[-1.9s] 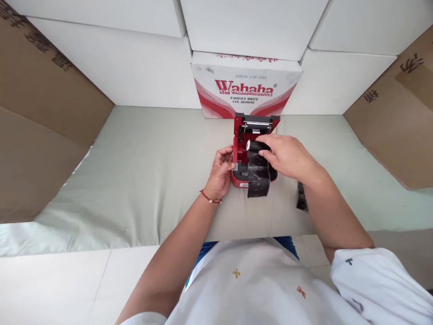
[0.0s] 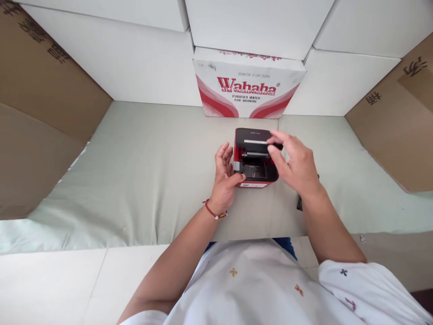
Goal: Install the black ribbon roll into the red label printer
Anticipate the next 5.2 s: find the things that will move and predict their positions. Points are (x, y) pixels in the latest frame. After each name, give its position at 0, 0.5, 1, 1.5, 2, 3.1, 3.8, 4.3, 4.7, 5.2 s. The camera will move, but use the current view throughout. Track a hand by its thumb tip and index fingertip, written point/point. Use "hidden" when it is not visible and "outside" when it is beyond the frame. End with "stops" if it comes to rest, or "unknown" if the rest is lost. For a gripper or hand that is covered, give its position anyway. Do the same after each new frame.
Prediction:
black ribbon roll: (254, 167) (254, 167) (254, 167) (254, 167) (254, 167) (297, 158) (280, 185) stops
black ribbon roll: (300, 200) (300, 200) (300, 200) (300, 200) (300, 200) (300, 200) (308, 183) (316, 172) (258, 152) (252, 151)
left hand: (246, 174)/(228, 145) (248, 174)/(243, 159) unknown
right hand: (269, 147)/(263, 134) (266, 166)/(256, 156) (250, 186)/(243, 176) (248, 186)/(242, 180) (251, 179)/(245, 179) (293, 159)/(292, 153) (303, 180)/(298, 172) (312, 168)/(307, 158) (258, 149)/(252, 140) (254, 147)/(248, 140)

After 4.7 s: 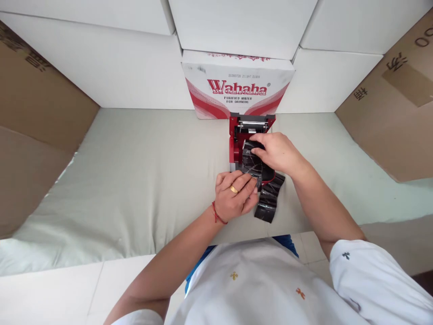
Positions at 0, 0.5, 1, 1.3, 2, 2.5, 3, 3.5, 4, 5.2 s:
black ribbon roll: (273, 187) (273, 187) (273, 187) (273, 187) (273, 187) (273, 187) (273, 187) (273, 187) (273, 187) (256, 155)
black ribbon roll: (253, 152) (247, 152) (247, 155) (247, 155) (247, 155) (247, 155) (247, 155) (246, 155) (284, 152) (294, 192)
left hand: (254, 190)/(258, 182) (256, 189)/(262, 179) (256, 185)/(263, 180) (255, 182)/(261, 181) (254, 184)/(263, 179) (230, 167)/(224, 150) (232, 167)/(221, 143) (232, 166)/(227, 147) (231, 164)/(228, 148) (227, 167)/(225, 153)
right hand: (253, 149)/(247, 140) (249, 147)/(243, 140) (260, 122)/(256, 111) (269, 159)/(254, 154) (270, 166)/(253, 165) (272, 182)/(254, 181) (270, 181)/(254, 181) (252, 151)/(247, 152) (283, 152)/(279, 147) (258, 152)/(250, 146)

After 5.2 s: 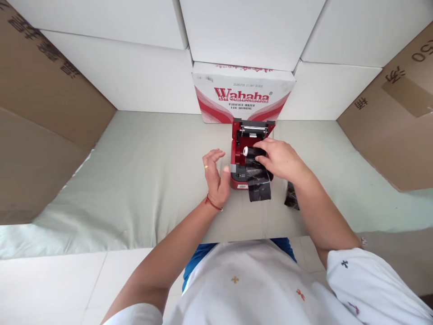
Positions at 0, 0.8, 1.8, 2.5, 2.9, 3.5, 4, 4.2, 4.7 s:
left hand: (227, 167)/(226, 155) (259, 185)/(260, 184) (250, 185)/(258, 181) (227, 165)/(226, 155) (232, 166)/(224, 145) (234, 167)/(229, 149) (234, 168)/(230, 149) (234, 169)/(227, 155) (242, 176)/(229, 168)
right hand: (258, 156)/(250, 150) (260, 129)/(254, 125) (270, 166)/(252, 163) (267, 172)/(248, 169) (266, 195)/(245, 194) (261, 172)/(245, 172) (257, 191)/(237, 184) (256, 191)/(238, 182) (261, 163)/(250, 160)

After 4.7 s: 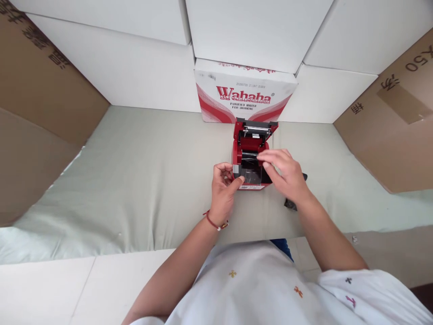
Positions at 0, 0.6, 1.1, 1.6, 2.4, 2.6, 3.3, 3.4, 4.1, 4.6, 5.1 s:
black ribbon roll: (250, 159) (253, 154) (296, 172) (275, 194) stops
black ribbon roll: (295, 195) (295, 195) (295, 195) (297, 180) (252, 155) (250, 155) (250, 159) (250, 159) (250, 159) hidden hidden
left hand: (244, 177)/(231, 169) (243, 177)/(231, 166) (243, 176)/(231, 166) (242, 177)/(230, 167) (246, 185)/(246, 171) (246, 188)/(257, 179) (253, 189)/(263, 179) (254, 189)/(262, 179) (251, 187)/(263, 180) (252, 188)/(266, 179) (253, 191)/(266, 180)
right hand: (265, 164)/(254, 161) (253, 157)/(251, 149) (294, 172)/(289, 166) (296, 178)/(292, 173) (252, 154)/(245, 151) (249, 153)/(242, 150) (264, 161)/(254, 162) (271, 173)/(258, 177) (269, 134)/(268, 110) (270, 167)/(260, 167) (269, 166)/(258, 164)

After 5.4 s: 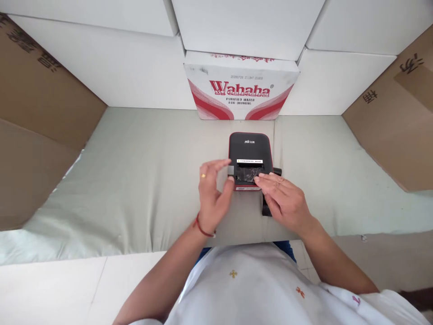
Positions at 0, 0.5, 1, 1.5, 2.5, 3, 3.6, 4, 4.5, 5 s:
black ribbon roll: (272, 185) (272, 185) (272, 185) (272, 185) (290, 193) (249, 149) (243, 149) (244, 165) stops
black ribbon roll: hidden hidden (246, 160) (277, 145) (312, 183) stops
left hand: (228, 177)/(231, 161) (233, 170)/(223, 136) (233, 169)/(230, 144) (232, 167)/(230, 145) unknown
right hand: (268, 192)/(249, 183) (270, 193)/(250, 184) (255, 157)/(251, 157) (278, 147)/(276, 141) (290, 193)/(282, 186) (255, 150)/(252, 143) (250, 150)/(244, 147) (270, 105)/(265, 90) (256, 135)/(250, 126) (265, 160)/(249, 152)

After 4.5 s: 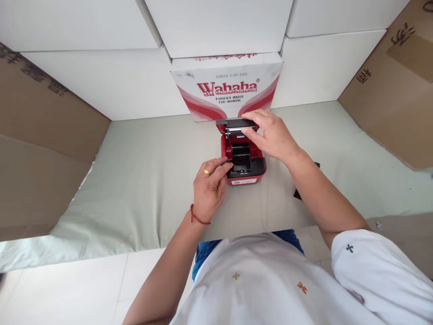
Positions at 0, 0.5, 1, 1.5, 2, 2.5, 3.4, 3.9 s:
left hand: (222, 171)/(235, 165) (224, 181)/(238, 173) (225, 178)/(237, 174) (217, 172)/(225, 164) (224, 164)/(218, 140) (226, 164)/(214, 141) (219, 157)/(219, 144) (222, 156)/(221, 148)
right hand: (244, 129)/(238, 120) (256, 151)/(240, 146) (257, 158)/(248, 165) (272, 159)/(255, 157) (238, 189)/(224, 178) (237, 189)/(222, 180) (268, 143)/(261, 148) (236, 148)/(236, 152)

